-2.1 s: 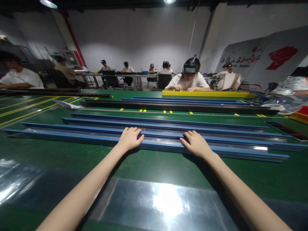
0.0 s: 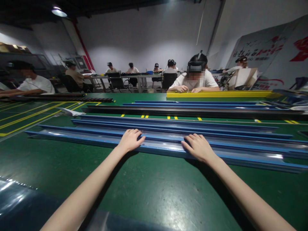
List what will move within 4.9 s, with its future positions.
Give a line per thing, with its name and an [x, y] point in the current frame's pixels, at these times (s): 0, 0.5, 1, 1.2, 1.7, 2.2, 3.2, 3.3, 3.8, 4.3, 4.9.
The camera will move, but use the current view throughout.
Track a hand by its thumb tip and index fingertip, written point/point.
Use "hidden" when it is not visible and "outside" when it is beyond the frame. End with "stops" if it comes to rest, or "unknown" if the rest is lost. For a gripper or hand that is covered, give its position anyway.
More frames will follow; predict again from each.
long blue plastic channel: [171, 125] [171, 125] [172, 126] [172, 125] [172, 117] [168, 150] [157, 161] [155, 161] [150, 161] [147, 159] [136, 157]
left hand: [144, 136]/[143, 135] [164, 128]/[164, 120] [165, 130]/[165, 120] [163, 130]/[164, 118] [162, 124]/[163, 111] [154, 164]/[154, 144] [145, 180]/[149, 153] [142, 179]/[147, 151] [172, 185]/[171, 160] [191, 168]/[185, 165] [172, 163]/[168, 160]
right hand: [182, 141]/[185, 142] [183, 127]/[183, 121] [181, 131]/[181, 122] [180, 129]/[182, 120] [187, 126]/[189, 111] [187, 166]/[191, 143] [174, 187]/[180, 165] [173, 187]/[178, 164] [199, 189]/[201, 163] [198, 188]/[203, 167] [179, 182]/[184, 161]

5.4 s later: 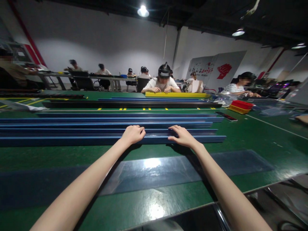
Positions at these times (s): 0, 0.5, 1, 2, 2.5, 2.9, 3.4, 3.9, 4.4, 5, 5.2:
long blue plastic channel: [112, 137] [109, 137] [104, 137] [90, 138] [88, 137] [89, 137] [86, 138] [83, 138] stops
left hand: [144, 130]/[143, 132] [145, 130]/[141, 131] [155, 129]/[152, 132] [138, 130]/[136, 133] [133, 130]/[133, 131] [145, 130]/[144, 131] [144, 130]/[143, 132] [139, 130]/[138, 131] [148, 128]/[147, 131] stops
right hand: [168, 138]/[168, 129] [168, 138]/[169, 129] [158, 138]/[161, 129] [165, 138]/[168, 130] [160, 138]/[164, 129] [152, 138]/[158, 130] [148, 138]/[153, 128] [159, 137]/[163, 129] stops

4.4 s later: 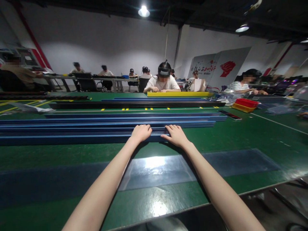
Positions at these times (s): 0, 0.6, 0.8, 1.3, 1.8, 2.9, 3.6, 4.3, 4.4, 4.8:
clear plastic film strip: [134, 173] [134, 173] [134, 173] [134, 173] [134, 173] [93, 141] [89, 137] [87, 141] [87, 141] [88, 138]
left hand: [151, 128]/[149, 130] [150, 128]/[149, 130] [150, 128]/[149, 130] [165, 139]/[162, 141] [162, 166]/[159, 159] [156, 132]/[156, 133] [156, 126]/[155, 127] [160, 135]/[159, 131] [161, 137]/[160, 130] [160, 141]/[160, 129]
right hand: [161, 135]/[165, 127] [162, 135]/[165, 126] [162, 135]/[165, 126] [163, 135]/[165, 127] [162, 136]/[165, 126] [168, 129]/[166, 125] [161, 136]/[160, 128] [165, 131]/[165, 126] [166, 130]/[166, 126] [167, 130]/[167, 126]

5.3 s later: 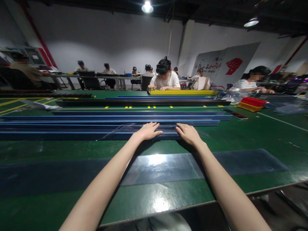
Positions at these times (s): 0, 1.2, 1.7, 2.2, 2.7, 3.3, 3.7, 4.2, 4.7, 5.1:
left hand: [163, 132]/[160, 124] [157, 127]/[156, 127] [157, 126]/[157, 126] [156, 126]/[157, 126] [157, 126]/[157, 125] [157, 126]/[157, 126] [156, 127]/[157, 126] [161, 127]/[161, 126] [159, 129]/[161, 125] [154, 130]/[161, 126]
right hand: [176, 128]/[176, 124] [172, 128]/[173, 128] [169, 128]/[168, 126] [169, 129]/[170, 127] [172, 127]/[171, 127] [172, 129]/[173, 128] [172, 130]/[173, 128] [168, 131]/[169, 128] [175, 126]/[175, 126] [175, 128]/[176, 130]

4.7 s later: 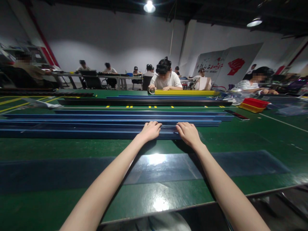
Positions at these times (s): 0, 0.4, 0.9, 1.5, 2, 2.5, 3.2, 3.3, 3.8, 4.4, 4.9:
left hand: [160, 128]/[162, 125] [154, 130]/[161, 126] [163, 129]/[164, 128] [159, 125]/[157, 128] [164, 130]/[166, 129] [161, 127]/[160, 129] [164, 129]/[164, 129] [164, 128]/[163, 130] [159, 125]/[157, 127] [162, 127]/[160, 130] [158, 125]/[155, 128]
right hand: [176, 126]/[176, 126] [176, 128]/[177, 130] [171, 131]/[169, 129] [177, 127]/[177, 129] [171, 131]/[170, 130] [178, 128]/[178, 129] [172, 131]/[170, 130] [173, 130]/[172, 129] [176, 128]/[175, 130] [175, 128]/[174, 129] [177, 130]/[176, 130]

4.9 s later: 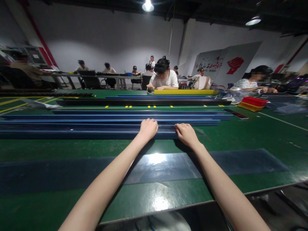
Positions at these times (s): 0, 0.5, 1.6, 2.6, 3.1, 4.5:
left hand: [157, 125]/[155, 127] [164, 128]/[162, 129] [164, 129]/[164, 129] [162, 128]/[162, 129] [160, 127]/[160, 128] [158, 127]/[159, 128]

